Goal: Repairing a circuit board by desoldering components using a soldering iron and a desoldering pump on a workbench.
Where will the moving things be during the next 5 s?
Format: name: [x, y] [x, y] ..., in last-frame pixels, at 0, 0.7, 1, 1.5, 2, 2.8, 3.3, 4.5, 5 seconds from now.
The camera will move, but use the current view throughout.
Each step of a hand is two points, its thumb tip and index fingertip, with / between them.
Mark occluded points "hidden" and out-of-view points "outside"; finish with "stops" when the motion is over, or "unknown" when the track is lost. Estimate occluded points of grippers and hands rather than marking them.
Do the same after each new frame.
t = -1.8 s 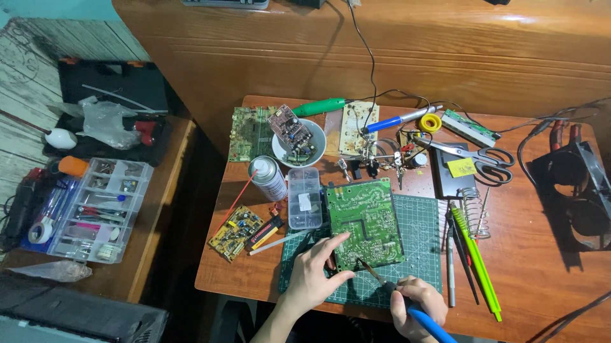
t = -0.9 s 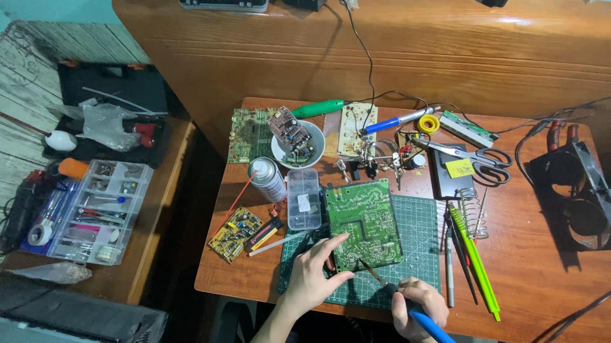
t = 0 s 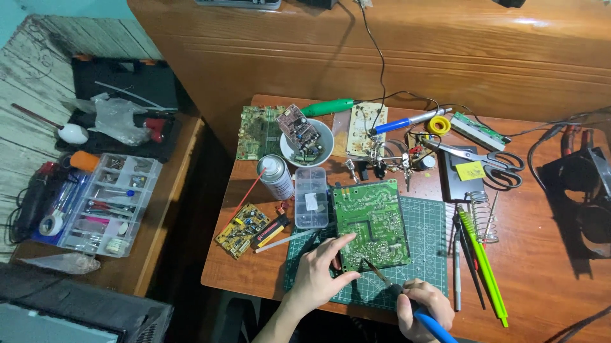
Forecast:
blue-handled soldering iron: [411, 305] [409, 304] [411, 305] [416, 305] [420, 310] [413, 306] [428, 311] stops
right hand: [404, 292]/[404, 293] [401, 293]/[400, 295] [404, 292]/[403, 296] [412, 294]/[410, 295] [414, 296]/[412, 300] [404, 296]/[404, 299] [424, 300]/[424, 300] [424, 308]/[421, 311] [423, 304]/[421, 308]

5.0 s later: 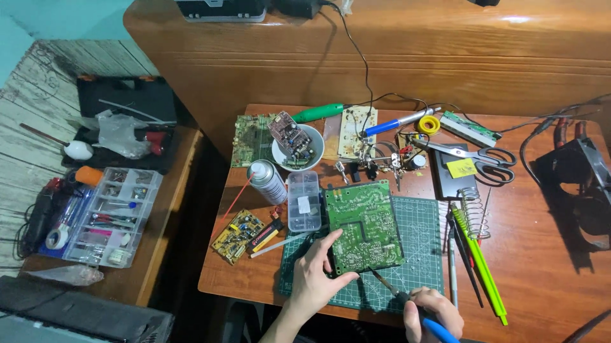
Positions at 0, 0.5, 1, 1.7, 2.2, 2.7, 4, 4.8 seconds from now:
blue-handled soldering iron: [416, 311] [419, 309] [410, 312] [406, 310] [406, 310] [419, 314] [445, 294] [435, 291]
right hand: [410, 300]/[410, 304] [415, 299]/[415, 297] [401, 302]/[403, 304] [396, 299]/[399, 300] [396, 300]/[399, 300] [413, 306]/[414, 306] [438, 279]/[439, 287] [425, 279]/[427, 284]

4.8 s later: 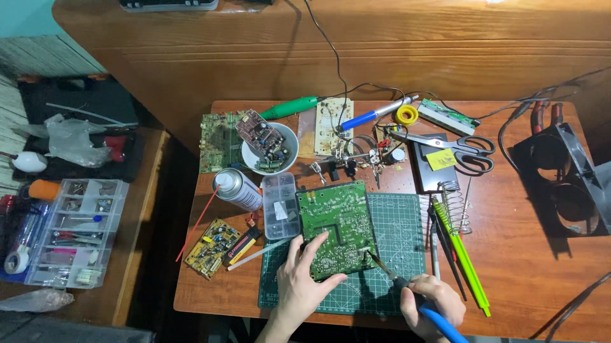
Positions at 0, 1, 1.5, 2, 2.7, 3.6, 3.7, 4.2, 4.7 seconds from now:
left hand: [345, 277]/[324, 233] [344, 278]/[325, 234] [345, 278]/[324, 233] [345, 278]/[324, 236] [345, 278]/[328, 244] stops
right hand: [406, 287]/[409, 291] [415, 283]/[416, 289] [418, 284]/[419, 288] [417, 282]/[418, 288] [408, 288]/[412, 297] [408, 287]/[412, 292] [406, 287]/[410, 291] [406, 290]/[408, 293] [403, 293]/[408, 298]

